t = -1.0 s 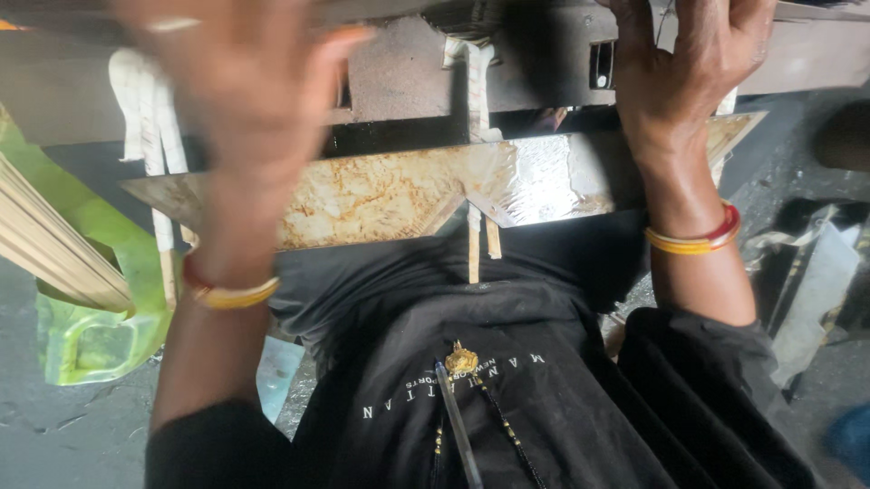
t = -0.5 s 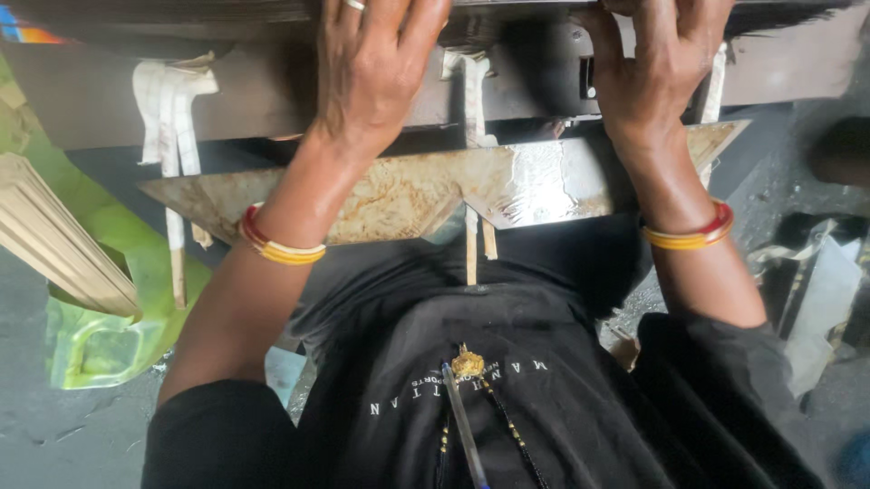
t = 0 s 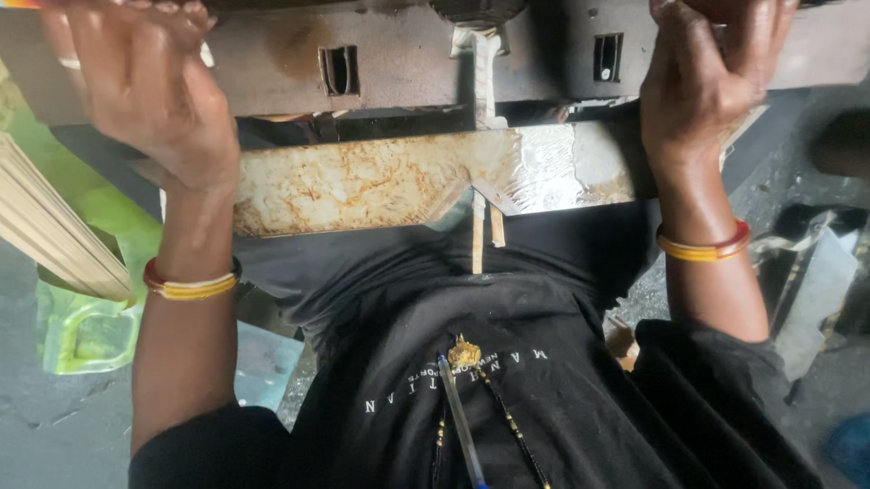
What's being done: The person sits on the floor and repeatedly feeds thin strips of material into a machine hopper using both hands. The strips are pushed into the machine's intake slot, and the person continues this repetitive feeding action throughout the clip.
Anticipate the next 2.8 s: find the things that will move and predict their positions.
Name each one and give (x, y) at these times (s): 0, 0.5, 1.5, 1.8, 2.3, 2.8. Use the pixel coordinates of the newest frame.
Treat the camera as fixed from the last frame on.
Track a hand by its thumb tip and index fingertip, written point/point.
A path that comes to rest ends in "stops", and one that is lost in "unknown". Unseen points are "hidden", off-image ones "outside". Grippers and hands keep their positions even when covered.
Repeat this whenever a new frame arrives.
left hand: (181, 44)/(175, 20) (200, 20)/(218, 42) (226, 73)/(227, 7) (216, 86)/(227, 30) (201, 105)/(207, 62) (198, 112)/(206, 73)
right hand: (672, 24)/(669, 11) (685, 13)/(687, 24) outside (767, 38)/outside (707, 53)/(778, 5) (687, 31)/(787, 5)

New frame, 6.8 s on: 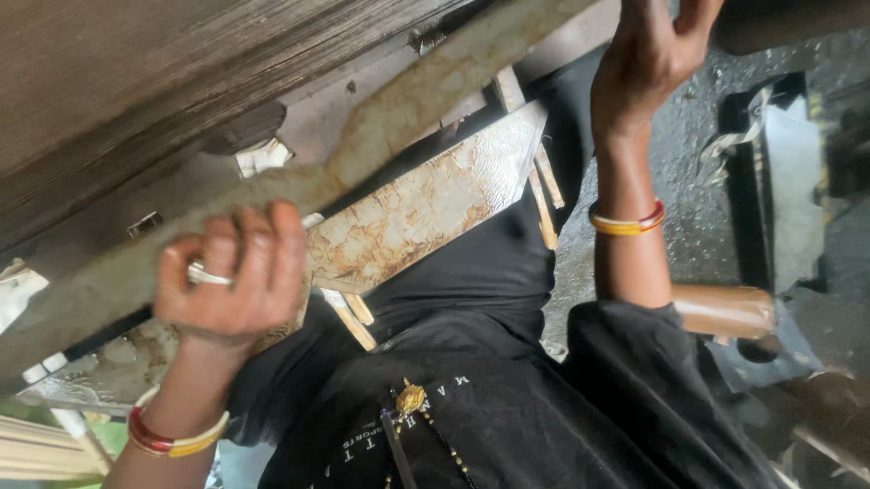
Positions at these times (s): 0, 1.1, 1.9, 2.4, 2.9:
long notched metal strip: (330, 174) (239, 179) (279, 123) (292, 125) (242, 128)
left hand: (258, 202)/(260, 198) (201, 227)/(196, 215) (233, 165)/(234, 167) (235, 172)/(242, 161) (209, 153)/(186, 149)

